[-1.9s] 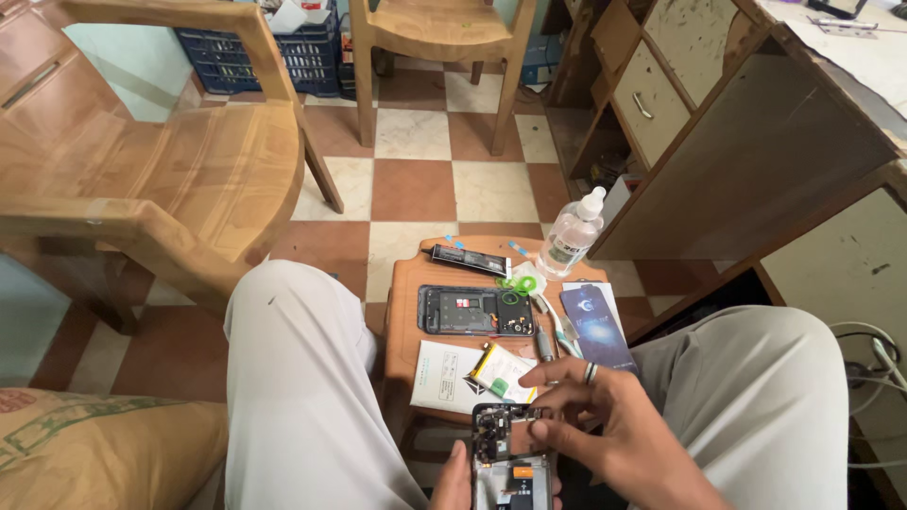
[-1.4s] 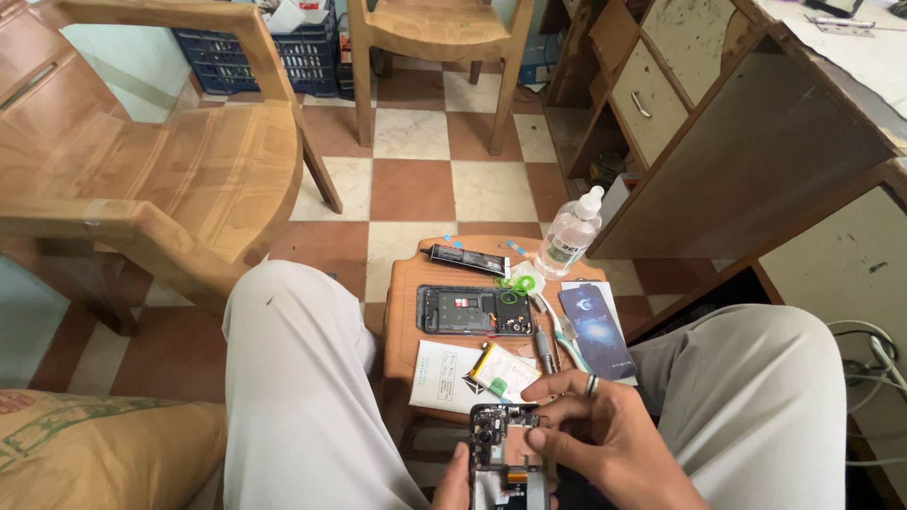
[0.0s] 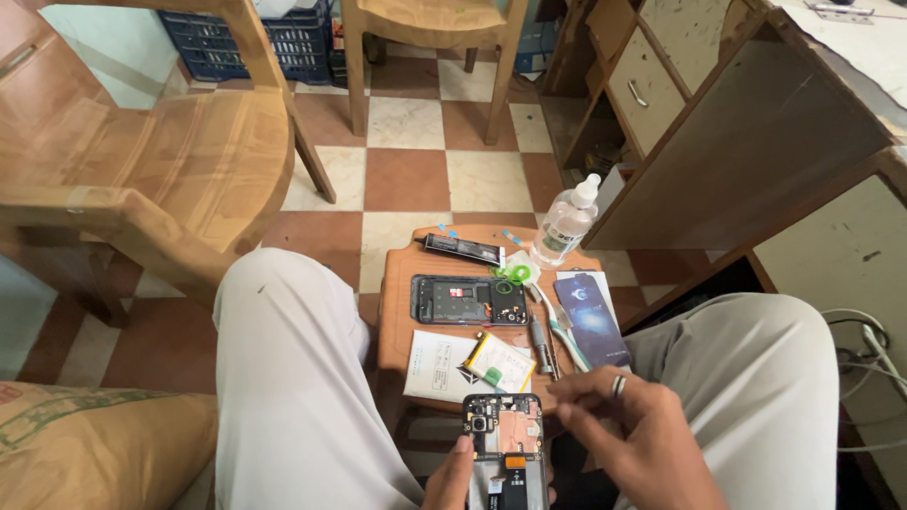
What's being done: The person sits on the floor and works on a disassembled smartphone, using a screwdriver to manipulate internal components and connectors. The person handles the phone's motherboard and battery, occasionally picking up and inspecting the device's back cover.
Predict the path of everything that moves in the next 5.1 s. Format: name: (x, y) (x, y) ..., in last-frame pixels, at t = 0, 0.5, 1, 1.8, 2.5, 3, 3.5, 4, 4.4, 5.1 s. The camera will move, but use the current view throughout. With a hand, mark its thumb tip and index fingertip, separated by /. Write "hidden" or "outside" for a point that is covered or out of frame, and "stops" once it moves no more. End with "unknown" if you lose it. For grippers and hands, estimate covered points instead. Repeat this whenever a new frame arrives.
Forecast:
left hand: (459, 434)/(520, 415) (460, 432)/(520, 414) (457, 434)/(514, 415) (455, 436)/(513, 416) (489, 454)/(506, 417) (483, 456)/(497, 426) (480, 455)/(504, 432) (472, 448)/(501, 436) (461, 443)/(515, 426) (497, 462)/(510, 433)
right hand: (566, 411)/(558, 391) (550, 434)/(544, 408) (543, 429)/(537, 402) (545, 436)/(537, 410) (558, 429)/(555, 421) (525, 472)/(523, 391) (540, 473)/(529, 395) (538, 478)/(533, 402) (550, 454)/(538, 393) (545, 466)/(541, 418)

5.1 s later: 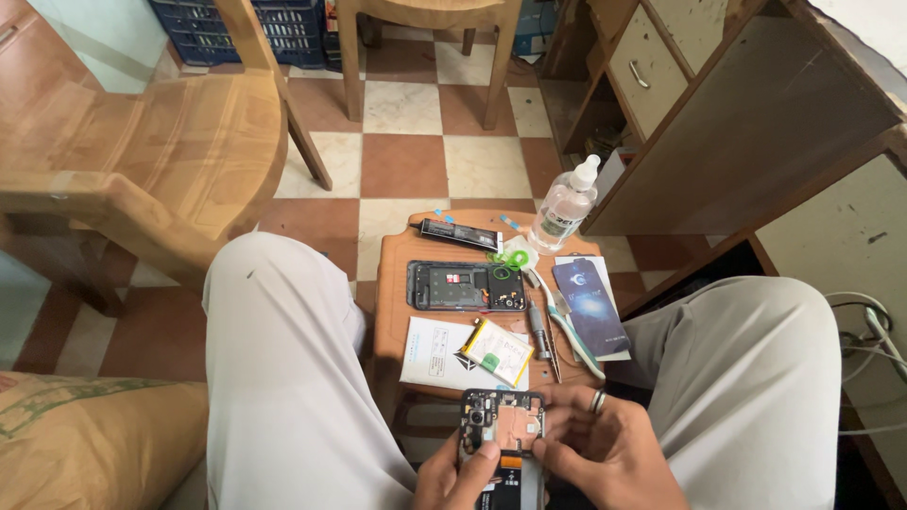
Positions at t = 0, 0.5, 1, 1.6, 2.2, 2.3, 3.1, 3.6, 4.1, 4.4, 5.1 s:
opened smartphone with exposed motherboard: (502, 463) (494, 472) (489, 468) (487, 461) (509, 445) (509, 428) (495, 373) (493, 378) (493, 381) (490, 384) (482, 387)
left hand: (491, 446)/(504, 417) (494, 450)/(510, 411) (486, 445)/(504, 412) (478, 426)/(499, 405) (505, 415)/(523, 403) (504, 400)/(522, 389) (542, 382)/(510, 308) (540, 383)/(510, 327) (534, 370)/(507, 326) (528, 364)/(500, 327) (516, 355)/(500, 328)
right hand: (539, 450)/(535, 402) (556, 435)/(540, 417) (573, 473)/(570, 398) (587, 500)/(550, 484) (551, 455)/(549, 417) (548, 435)/(546, 401) (535, 347)/(535, 320) (537, 336)/(536, 333) (536, 339)/(537, 334) (537, 344)/(538, 335) (539, 351)/(536, 339)

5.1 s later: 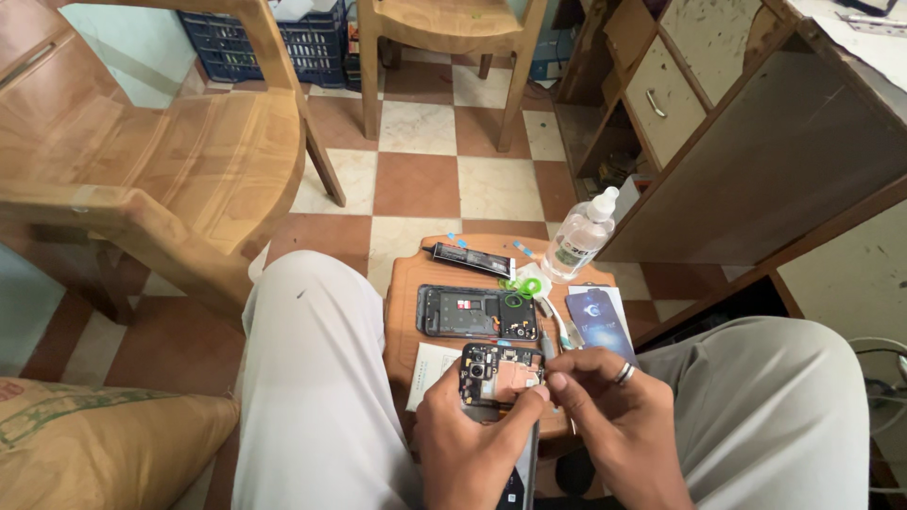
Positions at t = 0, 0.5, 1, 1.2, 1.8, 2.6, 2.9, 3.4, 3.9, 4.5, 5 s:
left hand: (537, 388)/(519, 357) (542, 396)/(528, 362) (543, 398)/(528, 364) (544, 398)/(524, 365) (549, 400)/(522, 358) (551, 401)/(521, 360) (552, 400)/(522, 361) (551, 397)/(523, 359) (551, 403)/(521, 351) (551, 404)/(520, 353) (549, 394)/(527, 361)

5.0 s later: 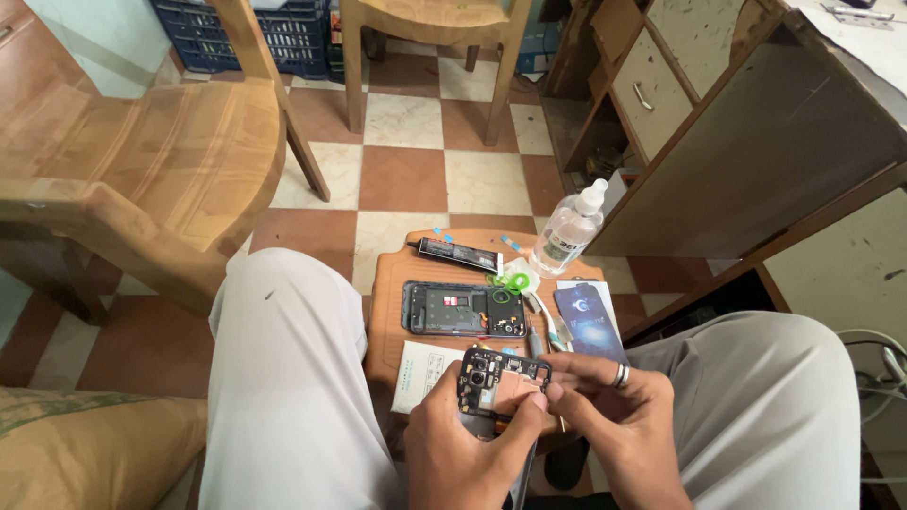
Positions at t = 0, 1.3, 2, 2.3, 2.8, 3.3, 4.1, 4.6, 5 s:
opened smartphone with exposed motherboard: (496, 421) (496, 421) (496, 423) (496, 421) (504, 423) (516, 416) (469, 399) (473, 405) (494, 415)
left hand: (536, 398)/(514, 364) (537, 396)/(514, 361) (538, 401)/(509, 359) (535, 399)/(509, 358) (553, 416)/(529, 365) (535, 435)/(513, 351) (454, 406)/(448, 354) (463, 415)/(458, 357) (483, 411)/(480, 358)
right hand: (554, 388)/(543, 363) (553, 384)/(542, 360) (549, 385)/(543, 360) (559, 386)/(545, 359) (557, 383)/(550, 360) (565, 366)/(552, 351) (511, 369)/(498, 337) (496, 375)/(502, 350) (496, 384)/(505, 323)

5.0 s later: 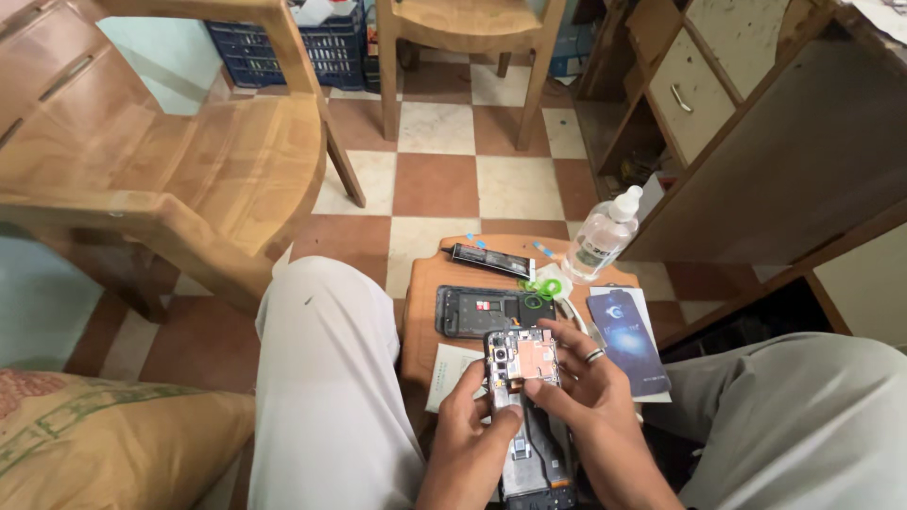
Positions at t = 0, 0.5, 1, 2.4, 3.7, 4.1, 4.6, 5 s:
opened smartphone with exposed motherboard: (529, 415) (535, 421) (534, 424) (534, 430) (517, 411) (516, 415) (506, 403) (501, 400)
white phone battery with yellow edges: hidden hidden hidden hidden hidden hidden (572, 354) (587, 340)
left hand: (517, 411)/(515, 359) (522, 401)/(526, 368) (523, 403)/(529, 369) (517, 412)/(525, 378) (495, 381)/(507, 367) (490, 384)/(503, 371) (479, 374)/(489, 357) (472, 370)/(481, 346)
right hand: (531, 384)/(539, 325) (526, 389)/(536, 325) (525, 390)/(534, 331) (527, 397)/(537, 353) (547, 396)/(556, 360) (536, 383)/(549, 348) (577, 350)/(578, 335) (587, 360)/(604, 331)

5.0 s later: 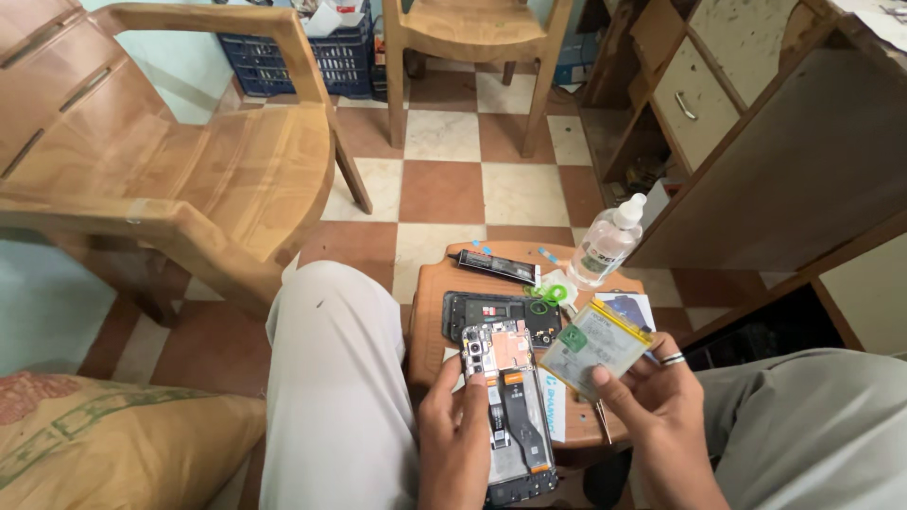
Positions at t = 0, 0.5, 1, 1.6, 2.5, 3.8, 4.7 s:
white phone battery with yellow edges: (595, 350) (566, 372) (521, 420) (511, 421) (520, 439) (511, 445) (521, 441)
left hand: (480, 380)/(489, 356) (483, 382)/(491, 357) (472, 377)/(486, 359) (472, 376)/(480, 356) (490, 382)/(497, 361) (512, 386)/(512, 355) (526, 383)/(515, 356)
right hand: (595, 370)/(611, 341) (574, 395)/(585, 360) (544, 435)/(541, 404) (522, 421)/(547, 403) (549, 393)/(540, 382) (557, 401)/(547, 393) (551, 398)/(553, 382)

